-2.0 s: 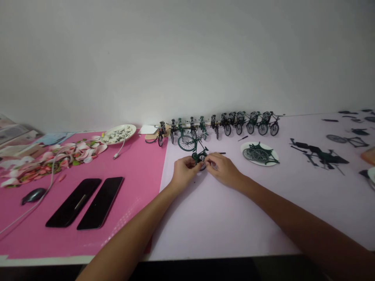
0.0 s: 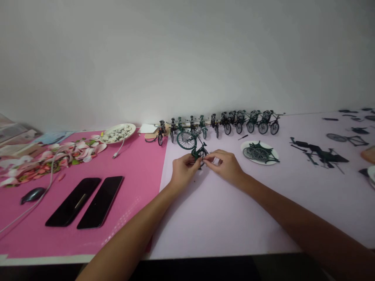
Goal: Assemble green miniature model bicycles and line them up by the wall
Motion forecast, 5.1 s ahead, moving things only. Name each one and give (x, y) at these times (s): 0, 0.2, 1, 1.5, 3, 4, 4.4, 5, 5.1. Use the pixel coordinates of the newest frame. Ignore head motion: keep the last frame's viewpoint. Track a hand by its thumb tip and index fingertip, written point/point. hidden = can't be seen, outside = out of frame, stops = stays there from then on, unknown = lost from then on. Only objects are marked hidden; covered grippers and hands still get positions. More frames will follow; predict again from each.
right hand: (205, 160)/(204, 161) (204, 160)/(204, 161) (205, 159)/(203, 159) (204, 160)/(204, 159) (207, 159)/(211, 165) (207, 160)/(209, 165) stops

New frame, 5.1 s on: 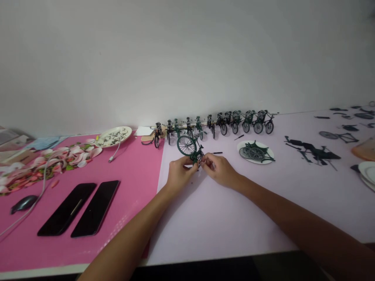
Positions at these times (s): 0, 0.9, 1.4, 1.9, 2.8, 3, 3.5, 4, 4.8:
green miniature bicycle: (192, 150) (192, 150) (181, 145) (177, 146) (183, 148) stops
small black bicycle kickstand: hidden (199, 164) (194, 169) (194, 170) hidden hidden hidden hidden (199, 162)
left hand: (198, 163)/(198, 163) (198, 163)/(199, 163) (193, 156)/(191, 159) (189, 150)/(186, 154) (192, 151)/(189, 160) stops
right hand: (202, 163)/(204, 166) (202, 165)/(204, 166) (200, 165)/(198, 168) (195, 172)/(193, 171) (202, 162)/(198, 166) (202, 163)/(197, 167) (203, 162)/(199, 167) (204, 160)/(199, 164) (200, 162)/(196, 162)

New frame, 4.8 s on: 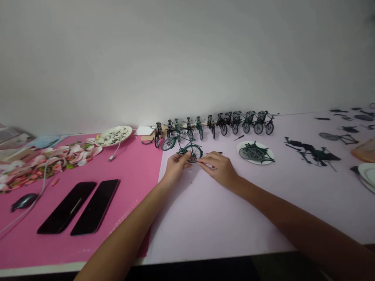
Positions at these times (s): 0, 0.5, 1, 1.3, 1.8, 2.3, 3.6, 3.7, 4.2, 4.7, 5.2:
left hand: (193, 152)/(190, 158) (194, 156)/(188, 155) (193, 155)/(187, 155) (193, 156)/(187, 155) (193, 156)/(187, 155) (193, 156)/(187, 155) (196, 159)/(190, 155) (194, 158)/(189, 154) (191, 157)/(188, 155) (193, 158)/(193, 157) (196, 159)/(194, 159)
right hand: (200, 162)/(196, 162) (205, 156)/(203, 158) (208, 163)/(211, 164) (208, 159)/(209, 162) (208, 162)/(211, 164) (205, 163)/(202, 163) (202, 158)/(201, 162) (204, 156)/(202, 160) (201, 156)/(202, 158) stops

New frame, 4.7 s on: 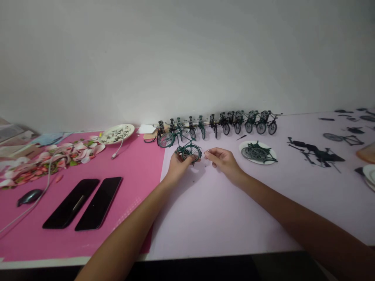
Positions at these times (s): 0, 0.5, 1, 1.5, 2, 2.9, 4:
green miniature bicycle: (182, 145) (183, 146) (184, 147) (184, 147) (184, 147) (185, 145) (188, 149)
right hand: (204, 153)/(205, 156) (205, 153)/(205, 157) (205, 153)/(205, 156) (205, 153)/(205, 157) (205, 153)/(206, 157) (203, 166)/(198, 164) (204, 161)/(201, 161)

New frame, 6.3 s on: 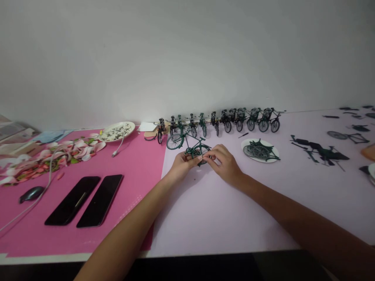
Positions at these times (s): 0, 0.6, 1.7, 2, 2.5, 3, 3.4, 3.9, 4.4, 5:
green miniature bicycle: (190, 146) (189, 146) (189, 146) (189, 146) (184, 145) stops
small black screwdriver: (223, 150) (223, 150) (223, 150) (223, 150) (217, 150) (211, 146) (208, 153) stops
left hand: (205, 157)/(198, 161) (205, 157)/(200, 155) (205, 157)/(198, 158) (206, 158)/(199, 158) (200, 153)/(195, 152) (199, 152)/(193, 151) (199, 154)/(193, 152) stops
right hand: (205, 158)/(203, 159) (205, 156)/(204, 157) (206, 157)/(205, 158) (205, 158)/(205, 159) (219, 148)/(217, 150) (213, 148)/(209, 147) (207, 155)/(203, 154) (208, 155)/(203, 155) (207, 158)/(200, 158) (206, 157)/(207, 157)

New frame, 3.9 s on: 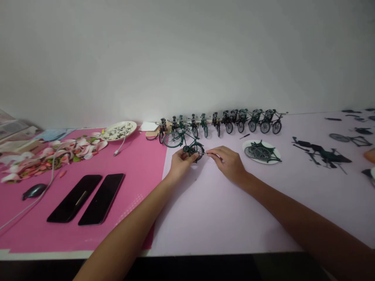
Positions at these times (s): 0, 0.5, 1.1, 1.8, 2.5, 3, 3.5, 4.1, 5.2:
green miniature bicycle: (185, 144) (185, 145) (186, 146) (185, 146) (185, 146) (186, 146) (189, 147) (190, 147) (202, 146)
small black screwdriver: (209, 154) (207, 156) (208, 156) (208, 157) (207, 158) (208, 158) (208, 158) (220, 145) (223, 146)
left hand: (200, 154)/(195, 153) (200, 154)/(194, 154) (202, 156)/(196, 154) (201, 156)/(195, 154) (200, 156)/(196, 154) (202, 157)/(196, 154) (203, 158)/(198, 155) (202, 159)/(200, 157) (205, 156)/(203, 152)
right hand: (209, 155)/(204, 155) (208, 158)/(202, 158) (207, 157)/(208, 157) (207, 158)/(208, 158) (206, 159)/(209, 160) (207, 159)/(210, 162) (207, 158)/(213, 165) (211, 149)/(219, 153) (209, 154)/(225, 156)

